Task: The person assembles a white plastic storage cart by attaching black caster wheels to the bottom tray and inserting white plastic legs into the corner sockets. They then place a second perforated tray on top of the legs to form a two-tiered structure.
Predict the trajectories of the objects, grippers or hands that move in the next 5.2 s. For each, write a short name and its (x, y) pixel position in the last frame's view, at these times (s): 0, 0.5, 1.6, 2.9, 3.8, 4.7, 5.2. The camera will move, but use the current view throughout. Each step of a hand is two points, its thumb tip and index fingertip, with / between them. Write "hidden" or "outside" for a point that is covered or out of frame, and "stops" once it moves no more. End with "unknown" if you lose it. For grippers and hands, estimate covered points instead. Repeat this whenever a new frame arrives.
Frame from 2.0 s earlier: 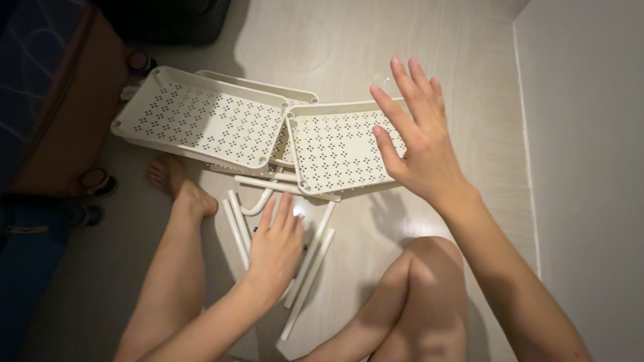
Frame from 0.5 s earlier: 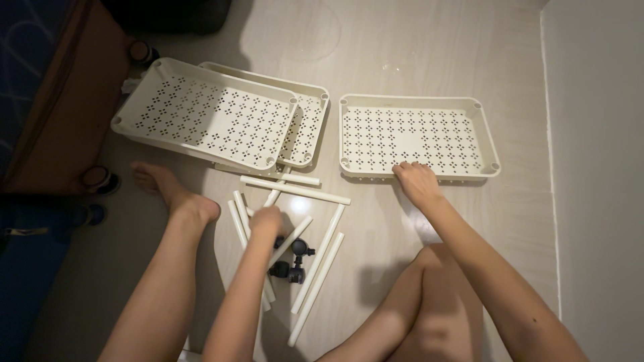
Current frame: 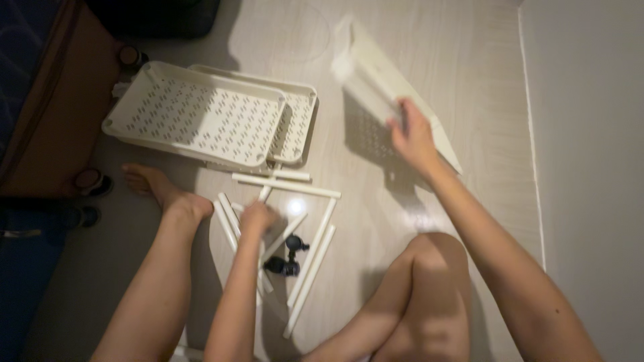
white perforated tray: (392, 96) (384, 97) (329, 162) (344, 162) (354, 151) (370, 127) (438, 112)
black caster wheel: hidden hidden (237, 117) (316, 113) (324, 105) (329, 115) (360, 150)
left hand: (274, 213)/(267, 213) (240, 199)/(219, 209) (238, 133)/(228, 125) (316, 146)/(303, 127) (315, 153)/(288, 130) (319, 152)/(317, 138) (284, 259)/(225, 249)
right hand: (391, 118)/(396, 103) (395, 120)/(399, 110) (307, 172)/(324, 136) (325, 144)/(343, 126) (334, 138)/(352, 121) (347, 154)/(357, 120) (375, 167)/(377, 163)

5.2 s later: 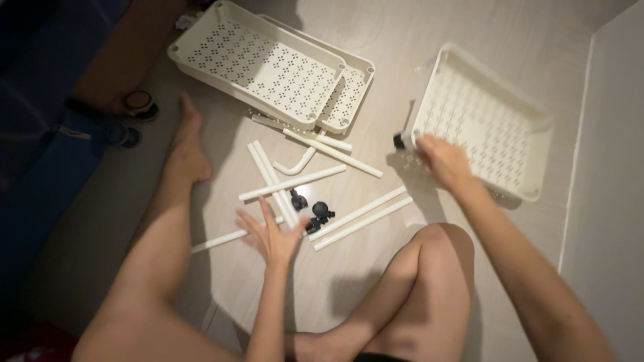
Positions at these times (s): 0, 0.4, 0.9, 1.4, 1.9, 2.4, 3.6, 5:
white perforated tray: (481, 123) (468, 141) (468, 141) (468, 141) (475, 143) (492, 85) (466, 124) (444, 123)
black caster wheel: (401, 141) (392, 152) (392, 152) (392, 152) (392, 152) (491, 120) (493, 165) (492, 164)
black caster wheel: (321, 210) (321, 210) (321, 210) (321, 210) (378, 119) (399, 96) (457, 58) (428, 67)
white plastic tube: (357, 213) (357, 213) (358, 168) (357, 156) stops
white plastic tube: (236, 235) (248, 179) (280, 127) stops
white plastic tube: (292, 183) (312, 142) (310, 102) (309, 110) stops
white plastic tube: (277, 183) (295, 157) (323, 111) (325, 115) (325, 115) (325, 115) (325, 115) hidden
white plastic tube: (271, 186) (293, 162) (322, 115) (322, 121) (322, 121) (322, 121) (322, 121) hidden
left hand: (310, 220)/(259, 196) (339, 194)/(302, 157) (364, 144)/(342, 113) (373, 185)/(362, 152) (378, 143)/(378, 128) (398, 89)/(399, 85) (457, 74)/(451, 39) (416, 85)/(420, 57)
right hand: (419, 153)/(423, 150) (382, 191)/(400, 162) (364, 168)/(365, 140) (378, 150)/(385, 121) (404, 131)/(421, 108) (526, 81)/(544, 70) (466, 77)/(491, 37) (442, 73)/(456, 44)

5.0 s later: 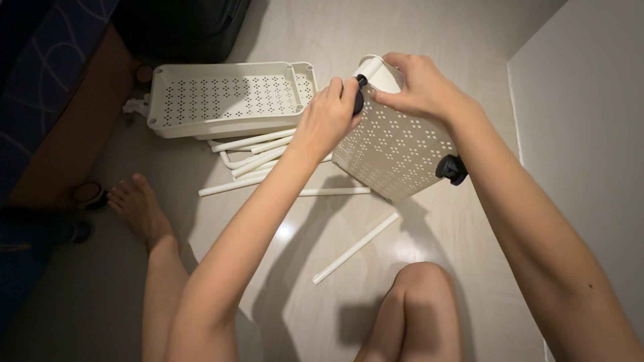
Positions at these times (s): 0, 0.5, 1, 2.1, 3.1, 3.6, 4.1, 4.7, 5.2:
white perforated tray: (397, 139) (397, 139) (398, 143) (391, 145) (409, 142) (413, 124) (417, 151) stops
black caster wheel: (452, 169) (446, 172) (442, 173) (433, 184) (465, 194) (458, 212) (439, 223) (440, 216) (435, 205)
black caster wheel: (357, 98) (356, 96) (346, 104) (346, 100) (370, 104) (532, 152) (510, 219) hidden hidden
black caster wheel: hidden hidden hidden hidden hidden hidden hidden (330, 144) (323, 120)
left hand: (358, 113)/(352, 88) (364, 106)/(350, 81) (343, 90)/(357, 101) (351, 106)/(339, 101) (326, 87)/(331, 89) (285, 77)/(288, 75) (352, 107)/(342, 87) (327, 144)/(329, 135) (326, 124)/(317, 114)
right hand: (377, 97)/(382, 68) (371, 100)/(375, 71) (364, 102)/(374, 67) (369, 96)/(367, 83) (382, 119)/(408, 76) (535, 157)/(533, 133) (491, 175)/(481, 140) (367, 126)/(374, 83) (374, 111)/(384, 77)

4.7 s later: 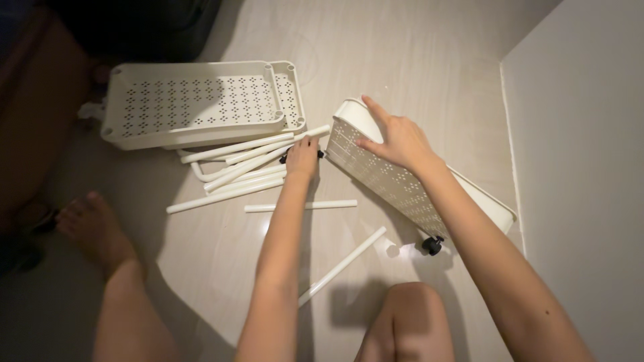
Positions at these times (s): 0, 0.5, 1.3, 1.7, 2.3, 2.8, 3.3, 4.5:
white perforated tray: (408, 179) (406, 174) (413, 181) (415, 183) (411, 185) (416, 188) (417, 187) (435, 138)
black caster wheel: (432, 245) (426, 234) (378, 233) (376, 231) (369, 231) (372, 230) (376, 233) (364, 186)
black caster wheel: hidden hidden (398, 283) (411, 285) (408, 289) (420, 288) (428, 284) (426, 228)
black caster wheel: (316, 154) (307, 129) (371, 89) (392, 104) (403, 132) (415, 150) (411, 154) (505, 152)
left hand: (312, 152)/(315, 142) (312, 131)/(302, 120) (384, 82)/(384, 71) (414, 97)/(405, 89) (421, 132)/(401, 118) (438, 149)/(418, 141) (430, 147)/(413, 144) (301, 153)/(307, 145)
right hand: (356, 142)/(365, 95) (363, 128)/(376, 90) (410, 108)/(437, 57) (427, 123)/(466, 58) (423, 135)/(428, 106) (429, 155)/(439, 131) (426, 167)/(436, 130) (454, 127)/(474, 78)

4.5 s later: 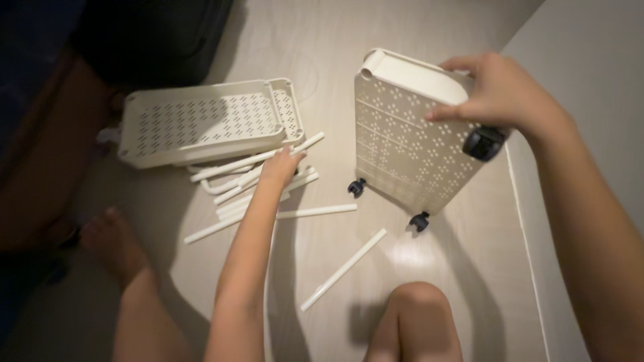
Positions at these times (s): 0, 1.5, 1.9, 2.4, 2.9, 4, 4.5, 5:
white perforated tray: (418, 136) (423, 158) (424, 160) (420, 163) (418, 165) (424, 169) (426, 165) (413, 131)
black caster wheel: (356, 187) hidden hidden (344, 187) (342, 188) (340, 183) (346, 136) (352, 93)
black caster wheel: (419, 222) (392, 227) (391, 227) (393, 229) (390, 229) (394, 232) (395, 227) hidden
black caster wheel: (484, 143) (475, 205) (477, 205) (482, 212) (480, 213) (482, 216) (485, 213) (444, 204)
black caster wheel: (294, 166) (379, 120) (383, 129) (374, 123) (379, 124) (388, 130) (390, 129) (372, 180)
left hand: (298, 163)/(304, 154) (394, 123)/(377, 118) (393, 137)/(377, 113) (391, 121)/(384, 122) (382, 135)/(378, 115) (388, 112)/(388, 125) (391, 120)/(382, 121) (376, 245)/(357, 232)
right hand: (433, 123)/(448, 76) (394, 101)/(403, 87) (402, 117)/(411, 94) (395, 125)/(409, 100) (392, 129)/(404, 105) (396, 118)/(407, 105) (393, 118)/(411, 96) (386, 173)/(387, 147)

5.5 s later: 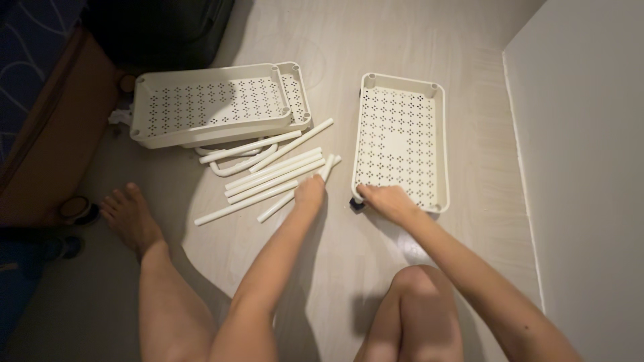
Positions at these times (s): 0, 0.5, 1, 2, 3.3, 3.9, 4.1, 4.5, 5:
white perforated tray: (399, 143) (377, 162) (398, 158) (424, 165) (369, 152) (376, 175) (379, 176) (384, 181) (388, 179)
black caster wheel: (341, 103) (327, 127) (317, 146) (352, 132) (294, 142) (294, 142) (294, 142) (294, 142) hidden
black caster wheel: (418, 213) (399, 234) (424, 230) (476, 222) (402, 203) (402, 203) hidden hidden hidden
black caster wheel: (356, 204) (331, 223) (337, 210) (348, 184) (294, 201) stops
white plastic tube: (322, 177) (333, 181) (342, 185) (296, 176) (266, 203) stops
white plastic tube: (294, 193) (294, 193) (294, 193) (267, 180) hidden hidden hidden hidden hidden
white plastic tube: (291, 146) (291, 146) (291, 146) (291, 146) (218, 142) (235, 83) (253, 76) (292, 81) (308, 61)
left hand: (319, 182)/(317, 183) (334, 172)/(329, 146) (353, 206)/(353, 198) (297, 172)/(296, 167) (260, 153)/(252, 148) (277, 83)/(266, 75) (283, 68)/(272, 56) (323, 68)/(311, 61) (320, 78)/(322, 71)
right hand: (366, 201)/(365, 194) (398, 185)/(417, 161) (370, 189)/(379, 167) (416, 209)/(402, 196) (277, 184)/(275, 158) (313, 143)/(313, 123) (316, 141)/(315, 124) (316, 144)/(324, 127) (318, 144)/(324, 128)

